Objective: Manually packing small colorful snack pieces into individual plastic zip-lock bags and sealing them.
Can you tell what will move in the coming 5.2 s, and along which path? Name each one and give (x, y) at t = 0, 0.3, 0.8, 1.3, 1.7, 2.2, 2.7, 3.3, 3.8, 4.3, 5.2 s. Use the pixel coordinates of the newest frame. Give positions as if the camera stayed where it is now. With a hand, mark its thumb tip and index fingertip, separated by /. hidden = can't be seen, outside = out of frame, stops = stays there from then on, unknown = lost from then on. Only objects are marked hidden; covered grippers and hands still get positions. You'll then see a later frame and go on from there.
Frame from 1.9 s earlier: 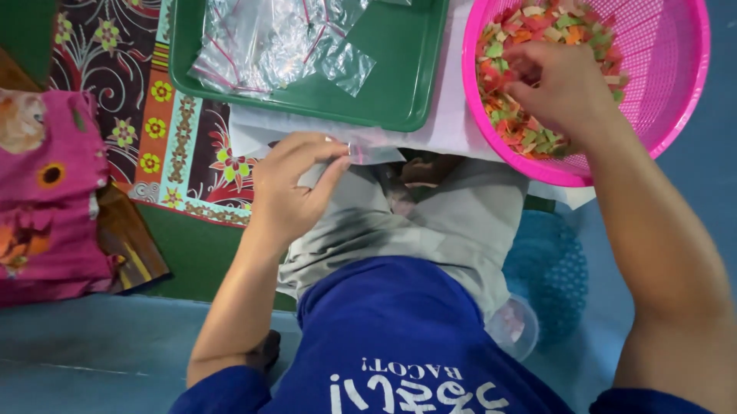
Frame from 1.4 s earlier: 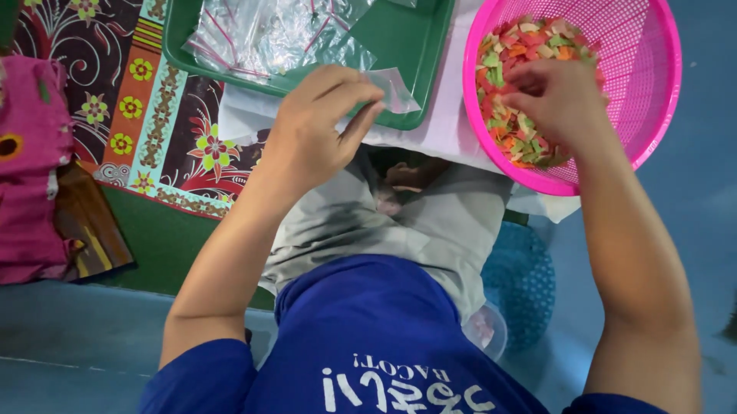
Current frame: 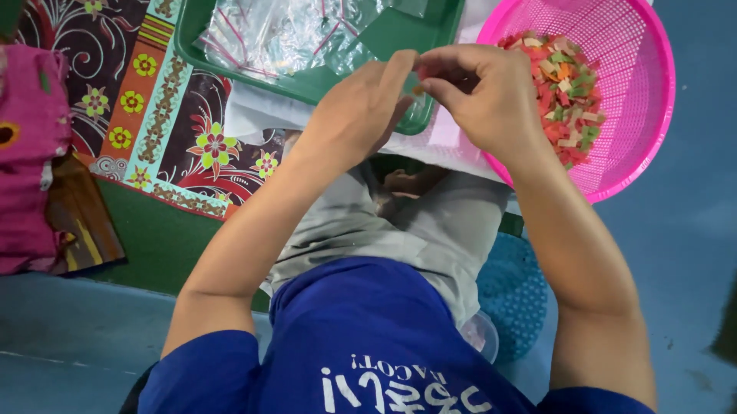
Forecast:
small clear zip-lock bag: (412, 94) (410, 100) (406, 96) (412, 168) (416, 187) (413, 187) hidden hidden hidden hidden hidden
small clear zip-lock bag: (348, 55) (348, 55) (348, 55) (348, 55) (348, 55) (348, 55) (348, 55) (348, 55) (343, 64) (411, 179) (397, 187)
pinch of colorful snack pieces: (418, 83) (411, 96) hidden hidden hidden hidden hidden hidden hidden hidden hidden
left hand: (408, 103)/(407, 60) (406, 104)/(405, 67) (397, 108)/(401, 76) (394, 166)/(408, 159) (405, 181)/(409, 172) (403, 171)/(411, 161) (386, 201)/(395, 178) (343, 145)/(346, 132) (321, 48)/(314, 45) (386, 173)/(382, 169) (397, 206)/(392, 199)
right hand: (428, 86)/(422, 66) (427, 93)/(421, 76) (429, 100)/(432, 71) (415, 173)/(421, 161) (421, 185)/(424, 173) (427, 182)/(428, 183) unknown

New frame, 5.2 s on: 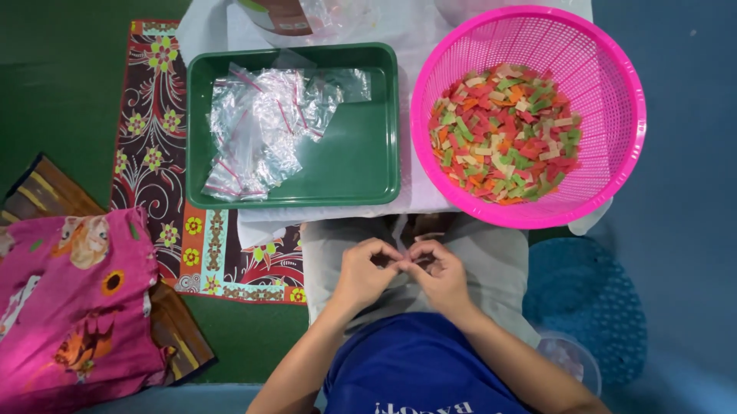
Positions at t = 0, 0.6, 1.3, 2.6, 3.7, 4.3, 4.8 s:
small clear zip-lock bag: (401, 247) (396, 249) (385, 251) (317, 217) (351, 188) (355, 232) (358, 246)
pinch of colorful snack pieces: hidden hidden hidden (486, 143) (368, 168) hidden hidden
left hand: (407, 265)/(400, 259) (386, 261)/(395, 263) (379, 258)/(379, 254) (348, 216)/(344, 210) (368, 187)/(358, 171) (362, 216)/(367, 206) (375, 222)/(369, 218)
right hand: (398, 263)/(409, 257) (406, 260)/(413, 261) (409, 267)/(411, 261) (495, 145)/(490, 136) (381, 172)/(371, 161) (385, 214)/(383, 201) (383, 217)/(382, 214)

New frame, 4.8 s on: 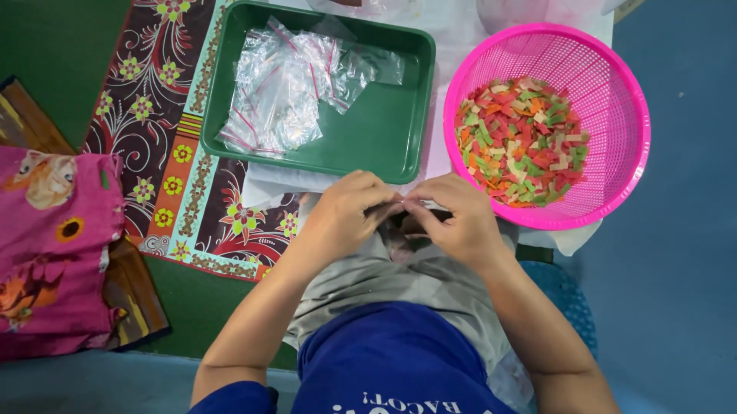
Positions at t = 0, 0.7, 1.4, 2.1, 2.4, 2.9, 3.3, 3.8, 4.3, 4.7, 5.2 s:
small clear zip-lock bag: (244, 130) (244, 130) (244, 130) (286, 113) (356, 205) (401, 245) (409, 254) (400, 244) (399, 252) (402, 253) (418, 229)
left hand: (400, 206)/(396, 202) (381, 227)/(385, 204) (297, 159)/(290, 141) (277, 121)/(277, 114) (338, 192)/(348, 192) (384, 254)/(380, 239) (396, 256)/(396, 248) (399, 267)/(398, 262) (390, 251)/(388, 252) (387, 275)/(393, 265) (393, 246)/(401, 239)

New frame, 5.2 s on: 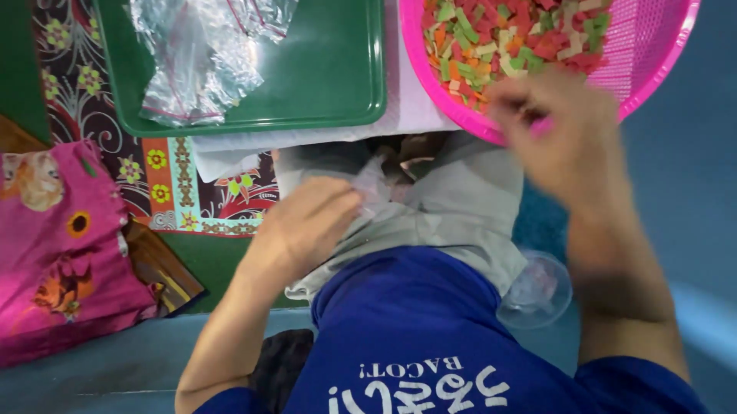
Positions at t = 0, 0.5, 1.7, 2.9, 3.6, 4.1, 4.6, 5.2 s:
small clear zip-lock bag: (372, 187) (346, 181) (302, 114) (332, 161) hidden hidden hidden hidden
pinch of colorful snack pieces: hidden (497, 97) (433, 71) hidden hidden hidden hidden hidden
left hand: (354, 207)/(360, 198) (333, 200)/(335, 187) (311, 127)/(301, 107) (344, 168)/(335, 136) (338, 187)/(326, 166) (323, 221)/(322, 199) (281, 153)/(273, 138) (248, 110)/(230, 98)
right hand: (492, 121)/(490, 98) (515, 92)/(506, 76) (443, 72)/(443, 45) (374, 149)/(367, 140) outside (347, 62)/outside (505, 151)/(513, 139) (451, 199)/(448, 203)

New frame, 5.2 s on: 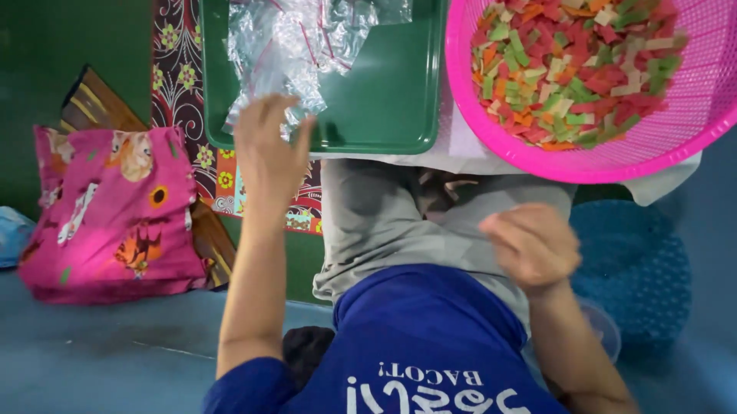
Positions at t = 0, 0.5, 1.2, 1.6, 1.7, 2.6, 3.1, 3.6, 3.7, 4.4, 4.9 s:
small clear zip-lock bag: (259, 86) (275, 88) (414, 201) (439, 201) (446, 191) (448, 192) (453, 204) (443, 217) (445, 215) (434, 231) (408, 209)
left hand: (312, 113)/(300, 101) (270, 76)/(261, 71) (400, 198)/(407, 200) (410, 192)/(422, 190) (401, 185)/(419, 183) (443, 223)/(438, 221) (438, 217)/(443, 210) (424, 234)/(429, 227) (419, 232)/(426, 225) (409, 239)/(415, 229) (380, 222)/(375, 215)
right hand: (483, 218)/(481, 221) (440, 241)/(441, 232) (420, 204)/(422, 193) (446, 208)/(457, 204) (460, 201)/(467, 199) (460, 215)/(463, 209) (455, 213)/(461, 208) (446, 255)/(452, 209) (451, 231)/(449, 218) (489, 195)/(491, 190) (549, 111)/(548, 95)

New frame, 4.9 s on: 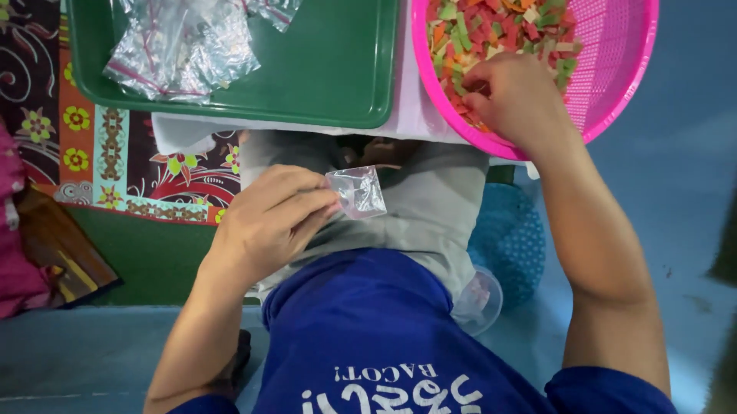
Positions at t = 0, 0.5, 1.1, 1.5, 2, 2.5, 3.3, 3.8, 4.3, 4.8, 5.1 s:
small clear zip-lock bag: (357, 192) (362, 186) (314, 103) (355, 84) (351, 83) (350, 81) (360, 107) (403, 75) hidden hidden hidden
pinch of colorful snack pieces: hidden hidden (478, 53) (364, 55) (352, 78) (347, 88) (371, 96) (390, 103) hidden hidden hidden
left hand: (335, 206)/(333, 198) (337, 198)/(337, 189) (296, 117)/(294, 113) (347, 93)/(340, 39) (339, 91)/(338, 45) (341, 86)/(335, 45) (353, 108)/(354, 86) (359, 126)/(339, 68) (323, 161)/(322, 137) (200, 67)/(185, 36) (165, 19)/(161, 6)
right hand: (473, 97)/(470, 82) (455, 98)/(463, 88) (487, 54)/(482, 59) (379, 60)/(376, 54) (372, 80)/(371, 66) (371, 69)/(357, 46) (371, 107)/(372, 92) (471, 59)/(474, 46) unknown

